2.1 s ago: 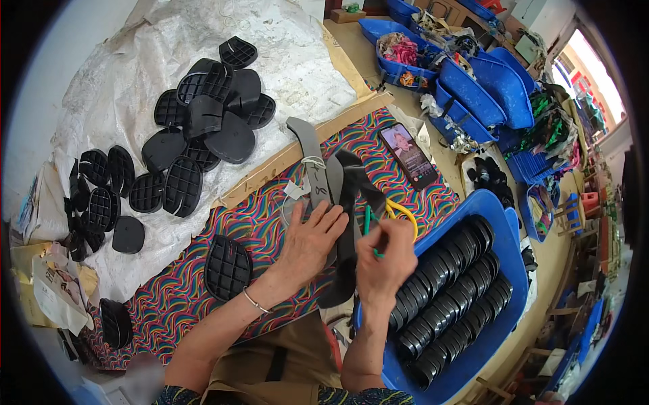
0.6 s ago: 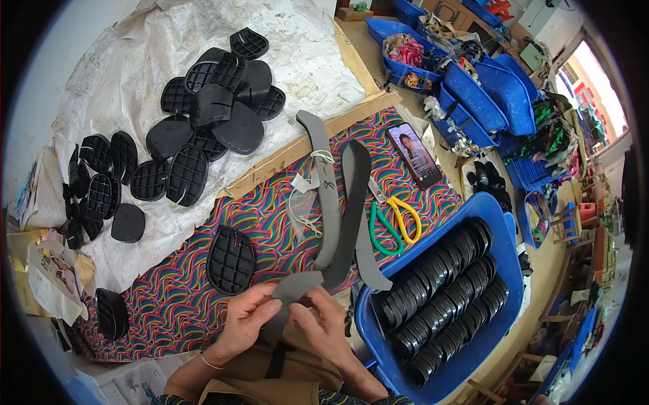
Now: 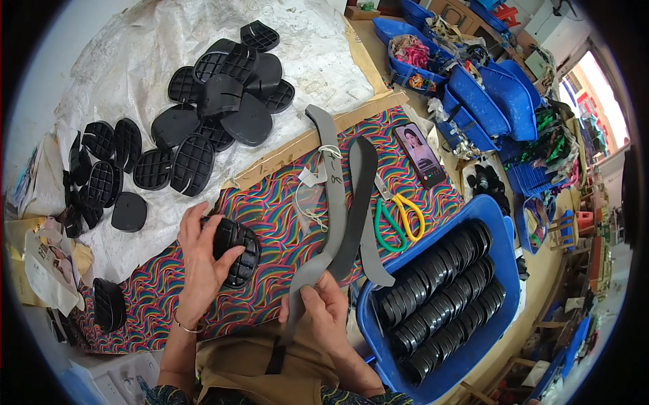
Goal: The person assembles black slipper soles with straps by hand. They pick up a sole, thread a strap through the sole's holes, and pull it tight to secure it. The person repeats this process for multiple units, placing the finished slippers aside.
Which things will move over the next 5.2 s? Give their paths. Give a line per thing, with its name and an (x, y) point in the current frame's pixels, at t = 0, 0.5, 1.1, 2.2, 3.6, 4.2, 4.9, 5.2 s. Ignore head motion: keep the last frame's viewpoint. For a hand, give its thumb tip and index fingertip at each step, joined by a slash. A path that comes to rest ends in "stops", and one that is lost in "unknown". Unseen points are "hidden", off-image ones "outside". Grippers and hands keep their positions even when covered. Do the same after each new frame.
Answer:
black plastic heel sole piece: (233, 252) (219, 281) (232, 289) (252, 283) (243, 288) (228, 340) (252, 329) (235, 326)
curved black and gray strap: (301, 289) (314, 282) (283, 277) (282, 281) (272, 286) (243, 321) (277, 316) (260, 321)
left hand: (237, 249)/(220, 219) (224, 277)/(211, 248) (233, 278)/(230, 256) (245, 272)/(250, 258) (237, 287)/(221, 258) (237, 331)/(249, 277) (239, 341)/(258, 296) (237, 333)/(241, 300)
right hand: (305, 288)/(295, 282) (315, 286)/(307, 274) (281, 271)/(280, 266) (282, 272)/(276, 250) (290, 293)/(288, 282) (261, 319)/(240, 301) (308, 306)/(309, 303) (300, 320)/(300, 310)

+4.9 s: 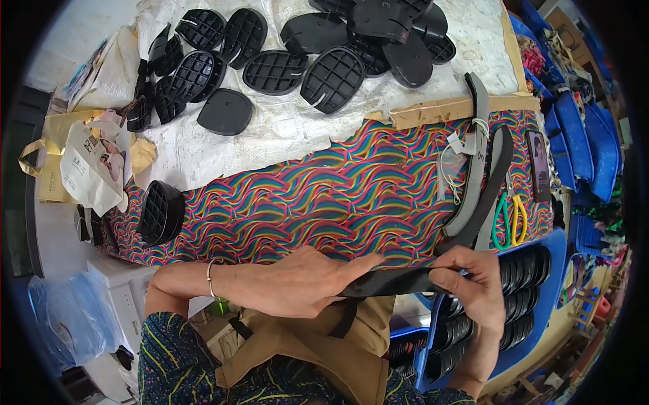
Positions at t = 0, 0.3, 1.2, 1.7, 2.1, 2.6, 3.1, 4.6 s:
black plastic heel sole piece: (350, 287) (350, 283) (352, 284) (364, 264) (384, 250) (380, 249) (386, 245) (372, 232)
curved black and gray strap: (390, 281) (378, 284) (369, 252) (371, 217) (393, 212) (393, 212) (402, 210) (375, 183)
left hand: (330, 297)/(379, 253) (347, 292)/(382, 259) (353, 268)/(357, 236) (368, 241)/(366, 209) (388, 231)/(390, 199) (387, 232)/(389, 200) (389, 227)/(394, 195) (368, 206)/(353, 175)
right hand: (427, 279)/(427, 276) (414, 291)/(416, 281) (390, 295)/(395, 287) (396, 269)/(397, 263) (413, 274)/(413, 254) (413, 260)/(418, 240) (394, 279)/(391, 265) (408, 258)/(403, 224)

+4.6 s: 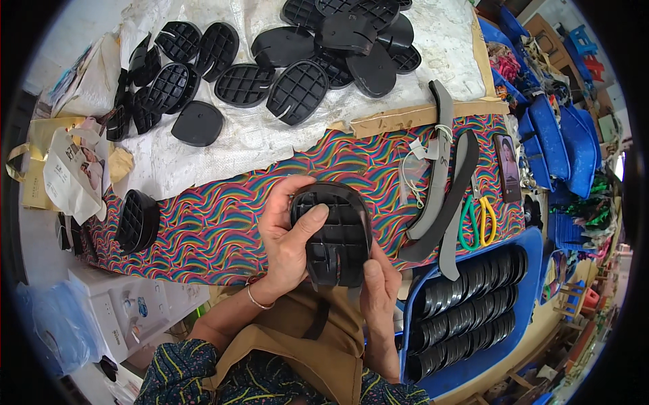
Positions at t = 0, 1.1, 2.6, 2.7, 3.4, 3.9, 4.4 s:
black plastic heel sole piece: (332, 235) (338, 256) (392, 248) (391, 249) (380, 262) (337, 251) (313, 280)
curved black and gray strap: (333, 187) (346, 217) (408, 209) (409, 210) (395, 224) (354, 213) (330, 247)
left hand: (324, 210)/(311, 181) (346, 237)/(343, 202) (361, 248)/(369, 236) (360, 240)/(365, 227) (376, 234)/(376, 215) (342, 250)/(356, 204) (327, 278)/(355, 228)
right hand: (368, 258)/(364, 227) (366, 246)/(366, 234) (427, 250)/(417, 235) (429, 251)/(417, 236) (411, 256)/(401, 241) (379, 262)/(372, 238) (349, 253)/(344, 241)

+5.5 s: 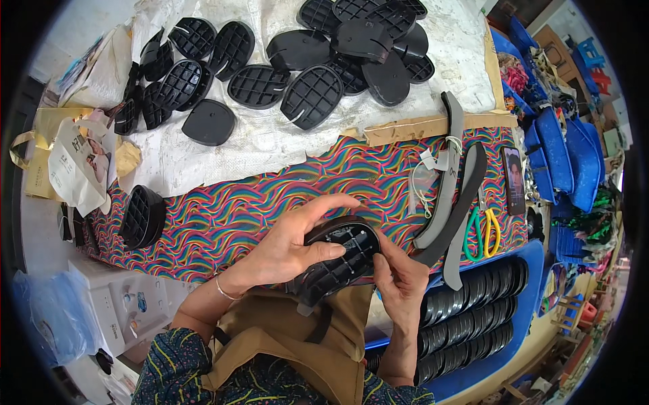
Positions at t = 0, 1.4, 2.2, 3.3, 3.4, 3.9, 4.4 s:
black plastic heel sole piece: (336, 259) (338, 240) (344, 234) (333, 264) (333, 265) (330, 263) (325, 264)
curved black and gray strap: (351, 221) (346, 199) (351, 229) (333, 263) (333, 264) (330, 263) (330, 256)
left hand: (345, 252)/(356, 204) (338, 232)/(325, 194) (331, 243)/(350, 220) (341, 267)/(353, 212) (340, 270)/(347, 214) (344, 264)/(338, 204) (323, 262)/(325, 236)
right hand: (377, 257)/(379, 231) (369, 241)/(370, 226) (374, 247)/(383, 226) (334, 277)/(335, 247) (334, 277)/(335, 252) (335, 277)/(332, 251) (339, 272)/(341, 247)

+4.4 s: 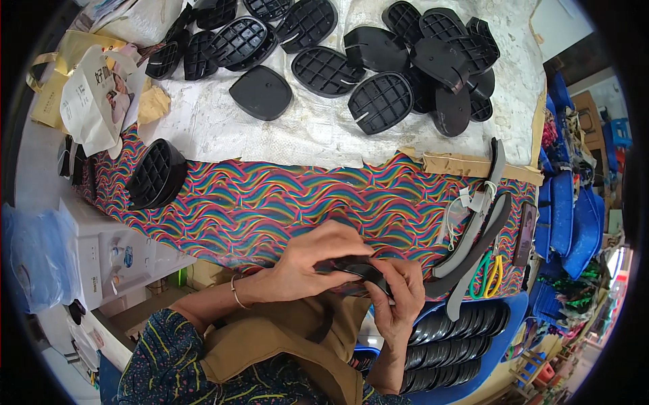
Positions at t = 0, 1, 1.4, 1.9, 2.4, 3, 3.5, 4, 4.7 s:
black plastic heel sole piece: (357, 274) (373, 265) (381, 268) (384, 265) (390, 253) (392, 251) (391, 252) (381, 255) (384, 253)
curved black and gray strap: (363, 268) (383, 256) (391, 258) (394, 254) (401, 235) (396, 245) (396, 249) (385, 252) (387, 252)
left hand: (354, 273)/(369, 250) (361, 256)/(368, 241) (370, 258)/(384, 244) (370, 249)/(372, 241) (386, 256)/(394, 225) (362, 254)/(401, 230) (365, 255)/(406, 237) (354, 254)/(396, 239) (352, 255)/(400, 241)
right hand: (364, 284)/(376, 262) (376, 269)/(393, 248) (384, 270)/(401, 250) (388, 268)/(405, 249) (412, 263)/(414, 243) (397, 257)/(412, 242) (394, 257)/(409, 249) (386, 262)/(405, 255) (388, 263)/(404, 247)

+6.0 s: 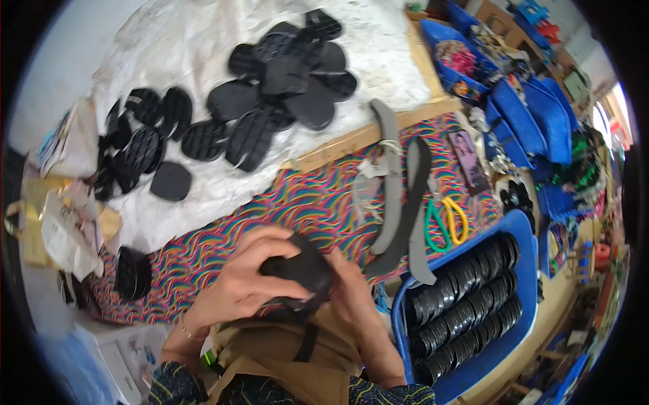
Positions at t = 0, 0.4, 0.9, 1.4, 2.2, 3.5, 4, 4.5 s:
black plastic heel sole piece: (298, 275) (325, 235) (322, 243) (325, 252) (325, 266) (322, 252) (318, 249) (319, 243)
curved black and gray strap: (309, 250) (323, 195) (319, 206) (321, 216) (325, 232) (313, 216) (309, 212) (311, 207)
left hand: (281, 295)/(303, 291) (287, 249)/(300, 227) (286, 245)/(297, 250) (295, 238)/(304, 239) (299, 250)/(305, 256) (302, 280)/(301, 228) (290, 260)/(289, 227) (303, 270)/(279, 225)
right hand: (336, 250)/(310, 265) (368, 240)/(347, 227) (361, 255)/(346, 238) (364, 260)/(347, 241) (362, 253)/(342, 248) (364, 234)/(340, 233) (356, 233)/(335, 237) (359, 229)/(338, 232)

